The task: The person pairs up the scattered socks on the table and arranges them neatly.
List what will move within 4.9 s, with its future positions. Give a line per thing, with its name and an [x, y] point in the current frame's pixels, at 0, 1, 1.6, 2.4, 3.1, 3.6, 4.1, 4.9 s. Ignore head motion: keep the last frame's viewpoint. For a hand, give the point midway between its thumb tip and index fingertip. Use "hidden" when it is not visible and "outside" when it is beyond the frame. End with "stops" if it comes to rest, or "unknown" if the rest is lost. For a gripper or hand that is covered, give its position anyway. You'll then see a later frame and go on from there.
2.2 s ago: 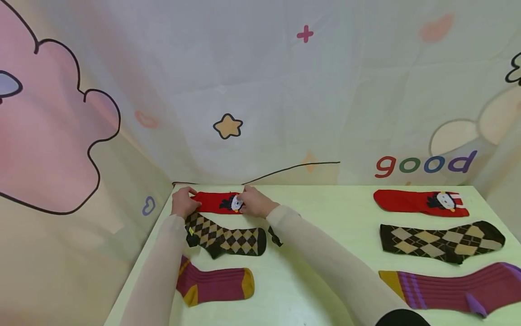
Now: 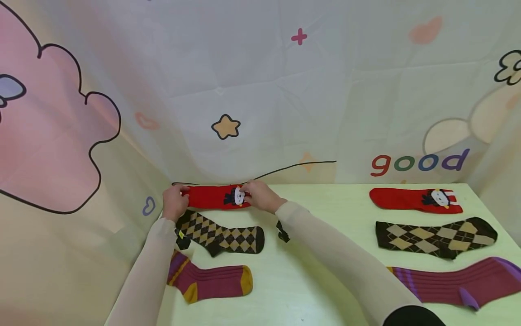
red cartoon sock: [213, 197] [218, 196] [221, 196] [227, 199] [233, 201] [236, 203] [242, 205] [252, 211]
left hand: [196, 189] [198, 188] [201, 188] [206, 189] [211, 192] [214, 194] [220, 195] [227, 201]
right hand: [246, 194] [250, 193] [254, 194] [260, 196] [267, 199] [271, 201] [278, 204] [289, 210]

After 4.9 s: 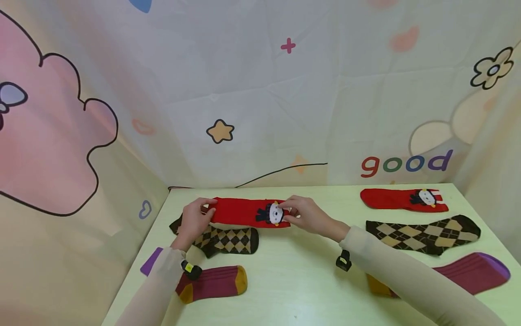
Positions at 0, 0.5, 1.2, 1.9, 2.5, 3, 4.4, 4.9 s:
red cartoon sock: [247, 213] [254, 217] [269, 225] [281, 237] [290, 250] [296, 256] [300, 263] [300, 264]
left hand: [222, 203] [229, 206] [241, 212] [252, 224] [260, 235] [265, 242] [271, 251] [271, 253]
right hand: [282, 211] [292, 216] [308, 224] [321, 235] [331, 246] [336, 251] [340, 258] [341, 261]

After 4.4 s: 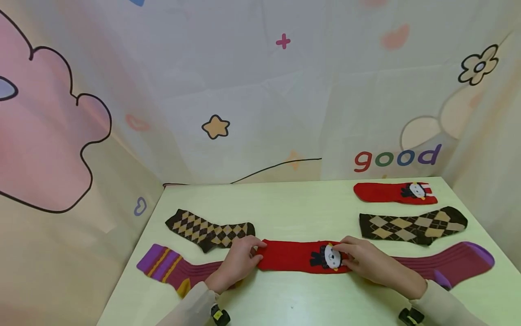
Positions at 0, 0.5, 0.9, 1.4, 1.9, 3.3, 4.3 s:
red cartoon sock: [296, 256] [296, 257] [297, 258] [297, 258] [298, 259] [312, 261] [312, 261]
left hand: [267, 246] [268, 248] [268, 249] [267, 250] [268, 250] [282, 227] [307, 194]
right hand: [335, 251] [336, 254] [337, 256] [337, 256] [337, 256] [350, 226] [370, 191]

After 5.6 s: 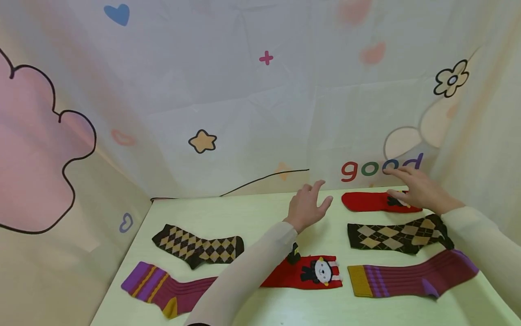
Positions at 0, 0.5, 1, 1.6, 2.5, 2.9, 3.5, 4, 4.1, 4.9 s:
left hand: [326, 188] [338, 188] [341, 189] [345, 197] [356, 206] [356, 209] [351, 211] [351, 210] [351, 210] [353, 206]
right hand: [380, 182] [387, 181] [391, 184] [397, 190] [397, 196] stops

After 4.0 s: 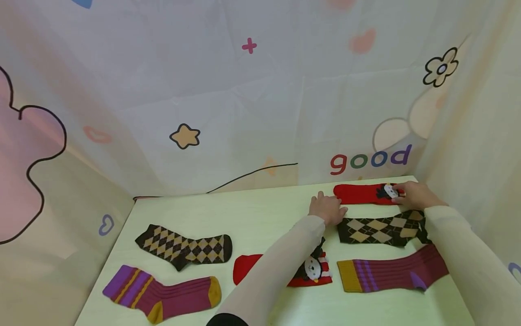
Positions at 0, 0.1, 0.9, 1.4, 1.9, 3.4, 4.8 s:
red cartoon sock: [371, 194] [371, 194] [371, 193] [372, 190] [373, 189] [368, 192] [355, 200]
left hand: [340, 204] [340, 204] [342, 200] [343, 195] [342, 194] [332, 198] [316, 205]
right hand: [387, 192] [387, 192] [389, 190] [392, 183] [395, 180] [391, 182] [378, 189]

